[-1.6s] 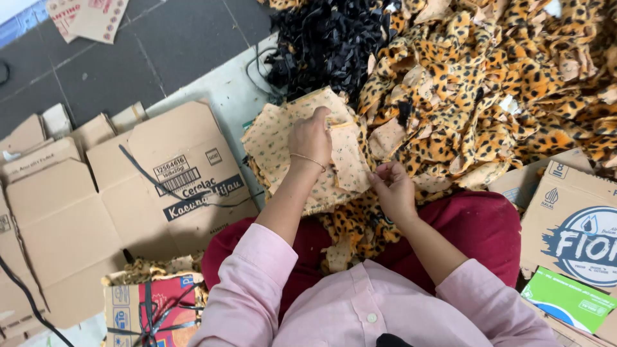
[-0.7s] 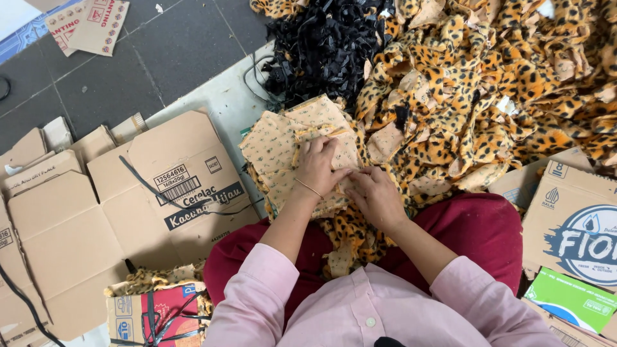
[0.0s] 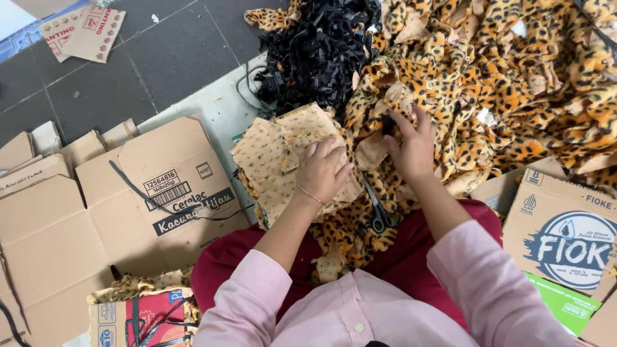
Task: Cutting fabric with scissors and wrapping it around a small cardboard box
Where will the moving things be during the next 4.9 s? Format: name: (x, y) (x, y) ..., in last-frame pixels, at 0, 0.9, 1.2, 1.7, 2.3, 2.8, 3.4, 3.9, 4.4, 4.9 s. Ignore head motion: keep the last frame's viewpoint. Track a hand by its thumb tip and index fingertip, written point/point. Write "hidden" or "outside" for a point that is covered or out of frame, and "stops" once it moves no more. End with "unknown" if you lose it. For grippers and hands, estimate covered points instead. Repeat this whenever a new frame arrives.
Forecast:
leopard fabric scrap with black tab: (393, 114) (320, 138) (278, 165) (272, 176) (258, 150) (268, 163) (271, 160) stops
wide leopard fabric scrap: hidden hidden hidden hidden hidden hidden hidden hidden (400, 162) (319, 157)
left hand: (351, 166)/(344, 149) (323, 167)/(303, 133) (256, 165)/(263, 168) (275, 175)/(266, 165) (243, 148)/(222, 134) (247, 167)/(228, 147) (258, 174)/(236, 158) (283, 171)/(264, 152) (290, 188)/(275, 169) (281, 195)/(275, 191)
right hand: (387, 135)/(394, 116) (330, 125)/(329, 118) (293, 133)/(295, 124) (276, 191)/(277, 163) (271, 163)/(266, 150) (278, 191)/(275, 186) (282, 197)/(286, 193) (376, 181)/(384, 173) (391, 173)/(399, 168) (322, 168)/(310, 165)

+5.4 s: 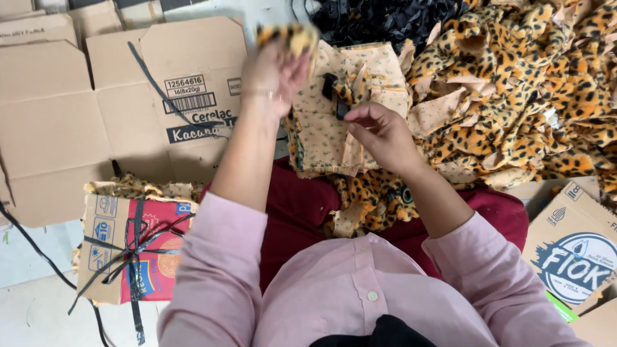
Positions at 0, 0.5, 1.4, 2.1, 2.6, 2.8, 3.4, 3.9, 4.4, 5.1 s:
wide leopard fabric scrap: (287, 40) (299, 92) (293, 88) (294, 83) (292, 83) (292, 77) (298, 76) (311, 81) (326, 92) (333, 83)
left hand: (287, 29)/(292, 31) (304, 115)/(304, 121) (300, 108)/(301, 77) (303, 101)/(301, 56) (313, 116)/(305, 87) (320, 106)/(320, 94) (322, 117)/(321, 103) (325, 125)/(320, 113) (324, 82)/(310, 65) (317, 66)/(317, 44)
right hand: (349, 126)/(346, 121) (338, 142)/(337, 132) (316, 104)/(314, 84) (316, 112)/(312, 84) (325, 132)/(325, 122) (343, 122)/(347, 118) (357, 130)/(365, 128) (346, 95)/(351, 89) (343, 121)/(343, 122) (338, 100)/(340, 99)

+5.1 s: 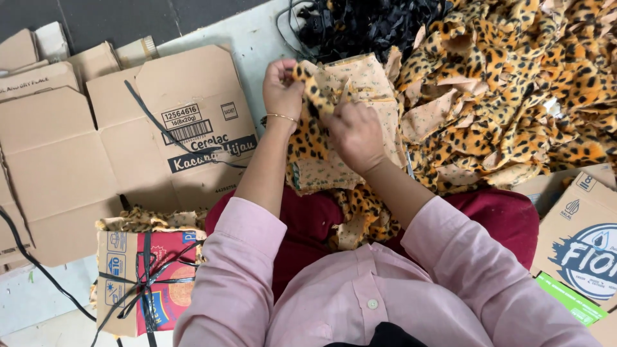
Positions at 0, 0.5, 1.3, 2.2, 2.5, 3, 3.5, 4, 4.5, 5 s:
wide leopard fabric scrap: (310, 108) (292, 100) (293, 111) stops
long leopard fabric scrap: (427, 117) (427, 117) (432, 113) (348, 98) (344, 101) (352, 99) (354, 133) (333, 154) (316, 174) (302, 180)
left hand: (301, 86)/(297, 65) (335, 93)/(324, 66) (381, 118)/(372, 82) (337, 73)/(322, 39) (328, 76)/(326, 49) (328, 71)/(329, 59) (311, 141)/(301, 92) (303, 164)/(306, 133) (300, 167)/(272, 143) (301, 180)/(280, 152)
right hand: (323, 119)/(325, 117) (316, 150)/(322, 129) (420, 133)/(419, 129) (362, 122)/(373, 95) (356, 134)/(366, 108) (372, 146)/(378, 127) (391, 144)/(388, 126) (392, 132)/(380, 132) (370, 162)/(362, 162) (371, 172)/(363, 172)

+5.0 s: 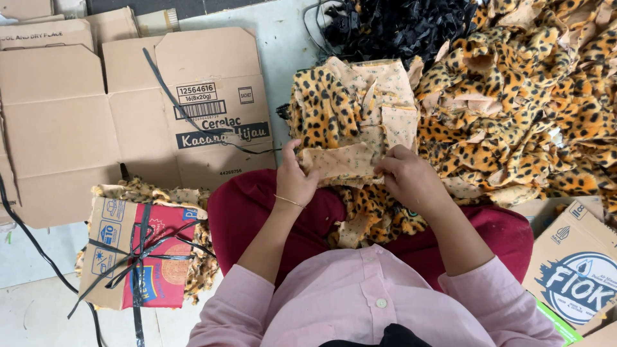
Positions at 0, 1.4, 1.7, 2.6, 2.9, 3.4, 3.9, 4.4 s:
wide leopard fabric scrap: (323, 108) (323, 108) (323, 108) (323, 108) (309, 93) (314, 109) (307, 103) (323, 67)
long leopard fabric scrap: (339, 162) (351, 151) (345, 156) stops
left hand: (314, 172)/(298, 141) (331, 162)/(339, 153) (354, 172)/(359, 158) (369, 185)/(362, 162) (335, 134)/(338, 125) (319, 90)/(303, 68) (302, 66)/(303, 60) (319, 109)/(316, 88)
right hand: (387, 172)/(379, 171) (395, 176)/(392, 174) (388, 138)/(387, 132) (364, 138)/(360, 129) (367, 128)/(361, 116) (342, 133)/(332, 127) (339, 132)/(333, 116) (342, 127)/(340, 120)

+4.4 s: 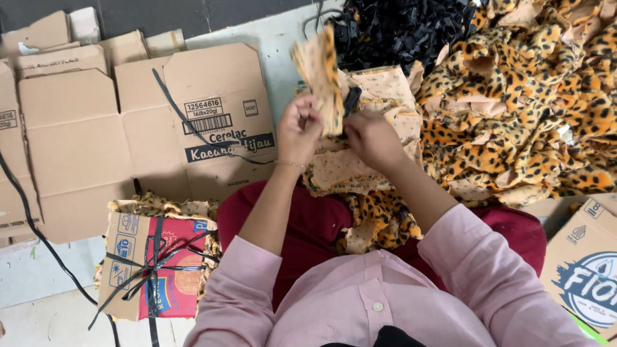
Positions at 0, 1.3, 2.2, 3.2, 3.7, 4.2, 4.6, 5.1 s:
wide leopard fabric scrap: (321, 79) (333, 105) (319, 110) (317, 103) (329, 109) stops
tapered leopard fabric scrap: (472, 106) (472, 106) (472, 106) (472, 106) (472, 106) (474, 102) (503, 74) (385, 118)
left hand: (319, 119)/(316, 99) (323, 92)/(321, 93) (308, 115)/(314, 83) (341, 130)/(333, 104) (371, 125)/(361, 92) (430, 163)/(422, 124) (447, 144)/(436, 101) (373, 115)/(368, 112)
right hand: (344, 135)/(342, 128) (336, 119)/(352, 81) (327, 137)/(322, 120) (343, 134)/(349, 109) (393, 113)/(392, 104) (481, 111)/(492, 102) (504, 96)/(503, 87) (408, 141)/(413, 124)

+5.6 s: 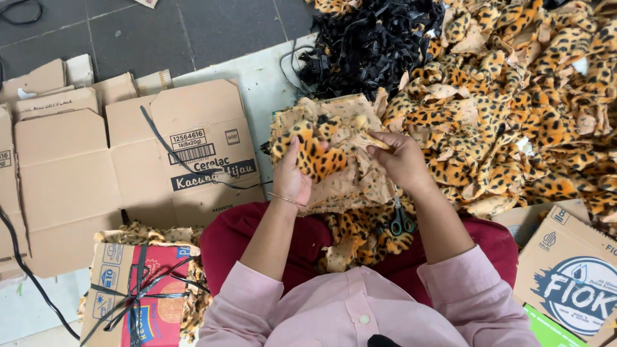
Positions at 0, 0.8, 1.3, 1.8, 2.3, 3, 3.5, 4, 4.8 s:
tapered leopard fabric scrap: (310, 149) (284, 156) hidden hidden hidden (319, 113) (338, 126) (321, 131) (339, 123)
narrow leopard fabric strip: (366, 135) (342, 116) (335, 130) (335, 114) (335, 100) stops
left hand: (295, 135)/(312, 131) (281, 132)/(280, 133) (347, 150)/(327, 126) (322, 124)/(315, 120) (314, 111)/(307, 112) (324, 118)/(317, 106) (328, 144)/(319, 120) (291, 115)/(291, 106) (300, 127)/(296, 132)
right hand: (367, 151)/(363, 139) (354, 113)/(343, 102) (336, 138)/(341, 129) (354, 121)/(354, 106) (359, 98)/(367, 84) (340, 96)/(324, 85) (365, 114)/(359, 97) (356, 124)/(358, 127) (377, 125)/(379, 115)

